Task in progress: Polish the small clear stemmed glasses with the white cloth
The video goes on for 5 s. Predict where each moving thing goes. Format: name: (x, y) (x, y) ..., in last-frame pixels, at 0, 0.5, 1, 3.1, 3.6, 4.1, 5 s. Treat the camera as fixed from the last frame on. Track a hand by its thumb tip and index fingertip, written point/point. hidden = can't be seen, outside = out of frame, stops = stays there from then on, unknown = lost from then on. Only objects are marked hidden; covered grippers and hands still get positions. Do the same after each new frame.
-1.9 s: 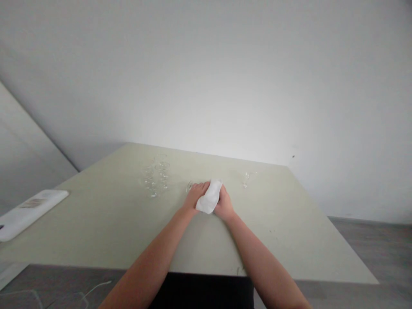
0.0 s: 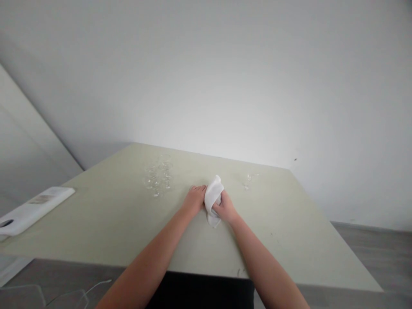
white cloth: (213, 199) (217, 201) (212, 196) (227, 193) (216, 207) (216, 206) (216, 203)
left hand: (205, 197)/(209, 196) (208, 199)/(212, 194) (207, 196)/(207, 189) (212, 187)/(204, 183) (213, 187)/(209, 181) (210, 185)/(209, 180) (200, 178)/(198, 170)
right hand: (210, 202)/(211, 191) (216, 196)/(214, 191) (218, 195)/(214, 186) (225, 190)/(220, 186) (211, 198)/(208, 200) unknown

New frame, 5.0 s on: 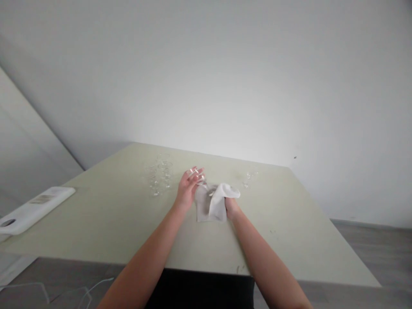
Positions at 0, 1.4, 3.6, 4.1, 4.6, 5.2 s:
white cloth: (216, 201) (214, 210) hidden (213, 197) (210, 202) (210, 205)
small clear stemmed glass: (200, 179) (238, 174) (237, 177) stops
small clear stemmed glass: (154, 184) (154, 184) hidden (155, 183) (201, 194) hidden
left hand: (199, 176)/(197, 169) (241, 175)/(234, 167) unknown
right hand: (219, 185)/(210, 193) (208, 200)/(205, 199) unknown

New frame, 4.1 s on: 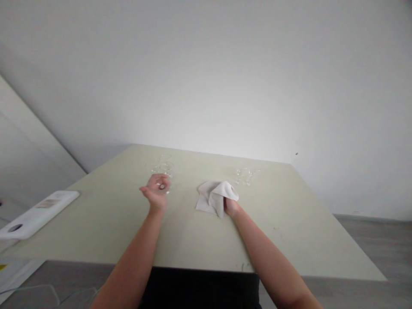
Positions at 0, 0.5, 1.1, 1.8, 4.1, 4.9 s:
white cloth: (215, 196) (212, 201) (213, 204) (214, 203) (219, 213) (215, 208)
small clear stemmed glass: (158, 184) (203, 194) hidden hidden hidden (197, 186)
left hand: (139, 189)/(165, 181) (206, 191)/(207, 189) (209, 203)/(210, 191) (203, 196)/(204, 197) (204, 197)/(207, 197) (205, 187)/(199, 182)
right hand: (223, 185)/(215, 189) (208, 197)/(208, 191) (216, 188)/(213, 187) (206, 200)/(207, 196) (214, 204)/(216, 207) (208, 200)/(209, 192)

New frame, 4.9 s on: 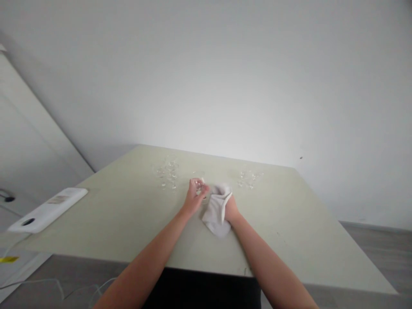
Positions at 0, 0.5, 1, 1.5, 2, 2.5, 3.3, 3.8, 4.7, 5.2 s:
white cloth: (218, 210) (214, 216) (209, 219) (211, 218) (212, 219) (214, 213) (217, 202) (219, 205) hidden hidden
small clear stemmed glass: (200, 188) (208, 189) (210, 192) (209, 193) (210, 192) (210, 192) (201, 184) (202, 183) (249, 184) (256, 185)
left hand: (209, 189)/(203, 184) (208, 191)/(207, 183) (207, 190)/(209, 185) (212, 194)/(211, 188) (212, 194)/(209, 187) (212, 194)/(208, 186) (204, 190)/(203, 176) (207, 190)/(200, 174) (256, 194)/(250, 179) (260, 191)/(254, 179)
right hand: (211, 202)/(212, 194) (210, 204)/(208, 206) (212, 207)/(210, 208) (214, 206)/(212, 210) (215, 206)/(213, 209) unknown

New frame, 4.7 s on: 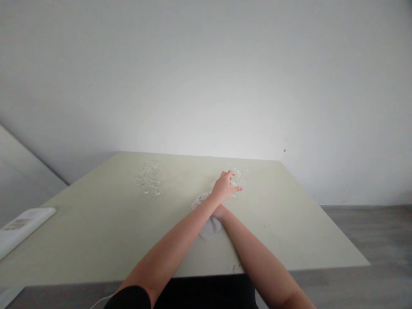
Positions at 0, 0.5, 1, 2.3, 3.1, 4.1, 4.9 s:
white cloth: hidden hidden (202, 210) (209, 199) (203, 208) (206, 209) (202, 209)
small clear stemmed glass: (156, 184) (156, 184) (156, 184) (194, 195) (188, 196) stops
left hand: (241, 190)/(235, 177) (245, 187)/(239, 176) (187, 177)/(173, 171) (196, 198)/(201, 191) (195, 197)/(196, 196) stops

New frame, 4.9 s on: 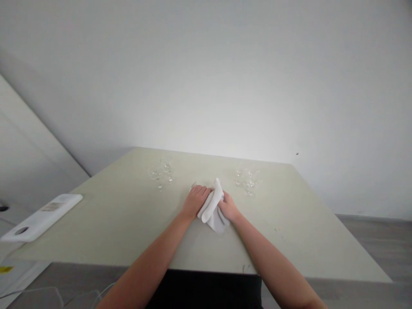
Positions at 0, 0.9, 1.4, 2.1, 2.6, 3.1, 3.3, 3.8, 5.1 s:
small clear stemmed glass: (202, 191) (199, 194) (199, 192) (201, 192) (200, 193) (199, 194) (199, 195) (201, 197) (206, 201)

